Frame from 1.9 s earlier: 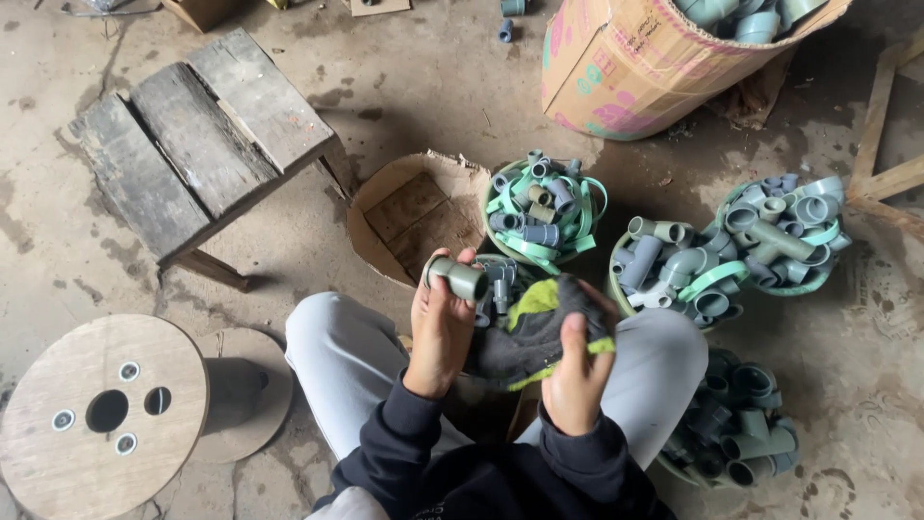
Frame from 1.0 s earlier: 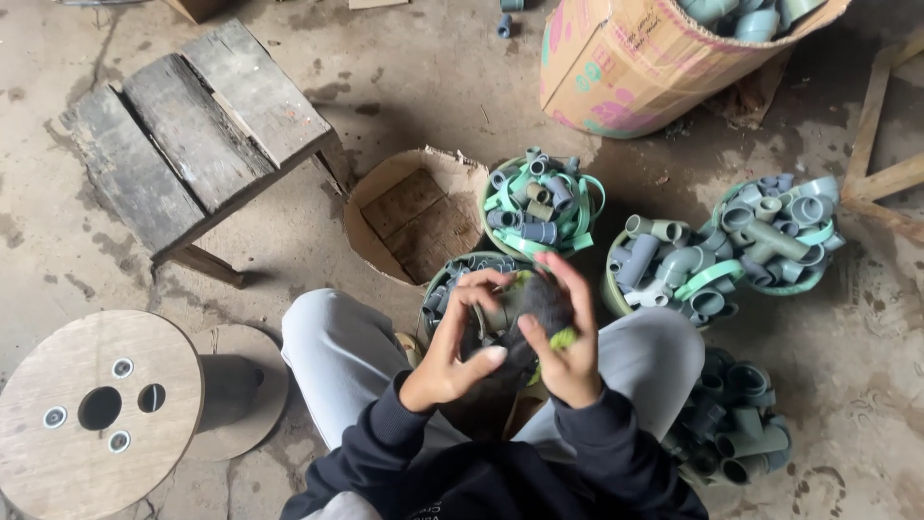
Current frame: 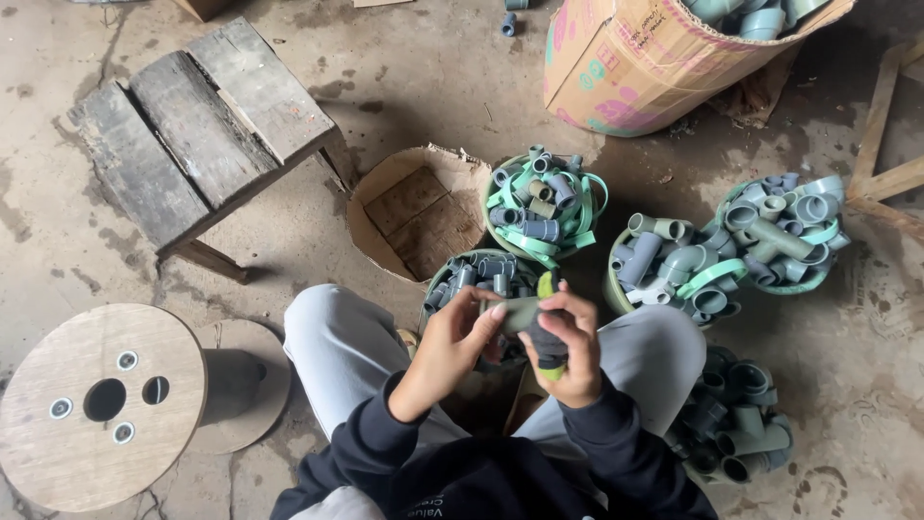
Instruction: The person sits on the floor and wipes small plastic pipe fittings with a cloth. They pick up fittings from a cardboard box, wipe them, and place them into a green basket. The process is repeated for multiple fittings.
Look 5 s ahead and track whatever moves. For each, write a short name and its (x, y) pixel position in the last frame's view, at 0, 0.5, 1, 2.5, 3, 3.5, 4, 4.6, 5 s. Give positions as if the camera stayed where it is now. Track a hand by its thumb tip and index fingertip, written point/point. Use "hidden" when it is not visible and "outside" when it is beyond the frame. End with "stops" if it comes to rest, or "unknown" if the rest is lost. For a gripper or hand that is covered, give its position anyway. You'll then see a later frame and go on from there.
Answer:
dark grey and lime cloth: (547, 332) (544, 348) (574, 323) (518, 355) (524, 343) (563, 309) (576, 273) (604, 210) (602, 215)
grey-green stepped pipe fitting: (511, 313) (518, 345) (486, 336) (485, 319) (489, 333) (495, 274) (551, 235) (593, 171) (588, 183)
left hand: (498, 312)/(502, 300) (511, 368)/(531, 361) (508, 357)/(484, 294) (497, 333)/(485, 294) (496, 339)/(508, 320) (492, 281)/(481, 258) (549, 226)/(544, 203) (589, 168)/(596, 152) (582, 176)/(582, 175)
right hand: (525, 333)/(546, 311) (530, 313)/(527, 271) (563, 351)/(614, 279) (521, 369)/(572, 307) (515, 298)/(520, 270) (558, 273)/(546, 277) (570, 244)/(567, 237) (603, 186)/(604, 184) (600, 186)/(600, 186)

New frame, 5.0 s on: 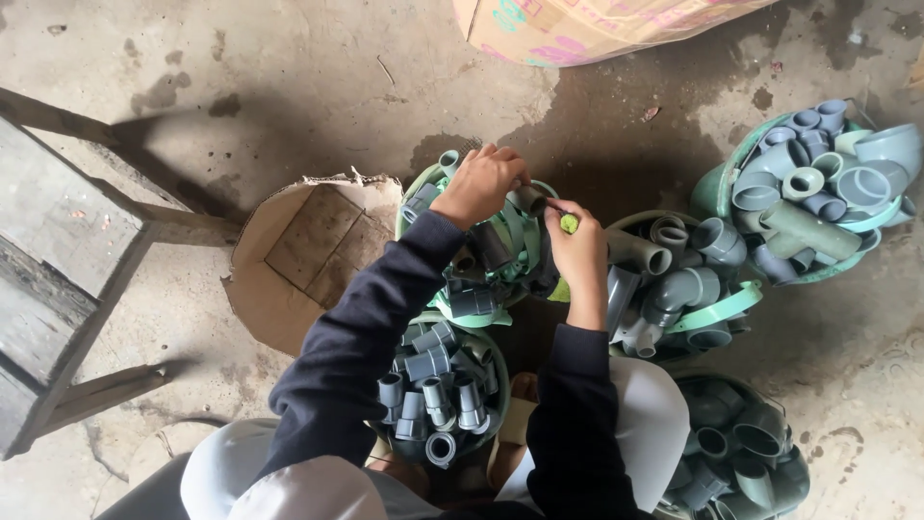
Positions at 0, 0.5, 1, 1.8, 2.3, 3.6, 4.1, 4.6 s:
dark grey and lime cloth: (556, 253) (561, 258) (559, 264) (579, 382) (463, 378) outside outside outside
grey-green stepped pipe fitting: (531, 199) (547, 207) (545, 214) (540, 224) stops
small olive-green pipe fitting: hidden hidden hidden (395, 304) (395, 304) outside outside outside
left hand: (522, 186)/(523, 184) (548, 192)/(559, 196) (552, 214)/(555, 200) (231, 333)/(232, 326) (389, 306)/(386, 312) outside outside outside
right hand: (547, 211)/(548, 202) (550, 222)/(556, 206) (555, 224)/(563, 218) (654, 346)/(607, 318) (490, 351)/(478, 322) outside outside outside

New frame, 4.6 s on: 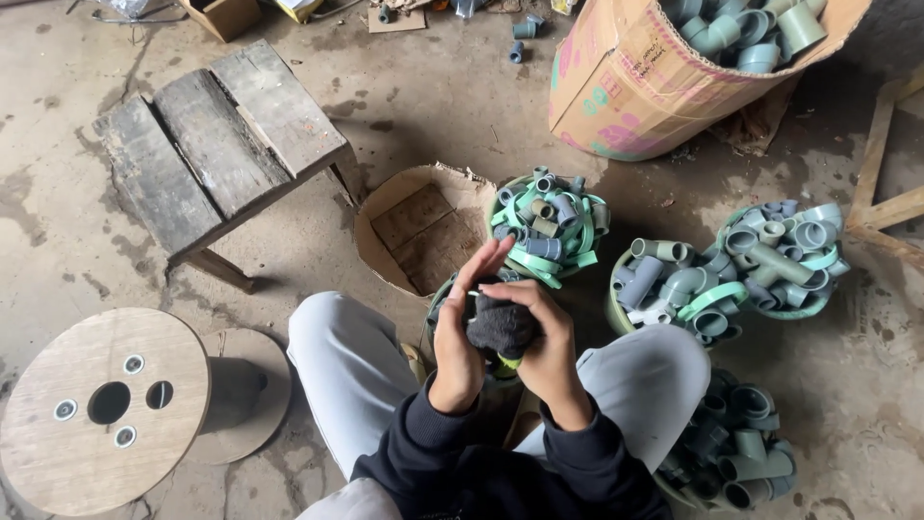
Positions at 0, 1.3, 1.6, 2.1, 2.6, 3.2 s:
dark grey and lime cloth: (501, 329) (516, 316) (507, 328) (532, 351) stops
small olive-green pipe fitting: (474, 300) (484, 294) (471, 298) (502, 314) (511, 307) (513, 298)
left hand: (463, 291)/(495, 243) (451, 279)/(509, 291) (447, 270)/(475, 259) (476, 289)/(512, 290) (510, 310)/(514, 291) (513, 309)/(514, 275)
right hand: (480, 325)/(486, 289) (493, 306)/(498, 289) (497, 313)/(501, 300) (509, 340)/(525, 322) (521, 334)/(534, 332) (524, 327)/(539, 320)

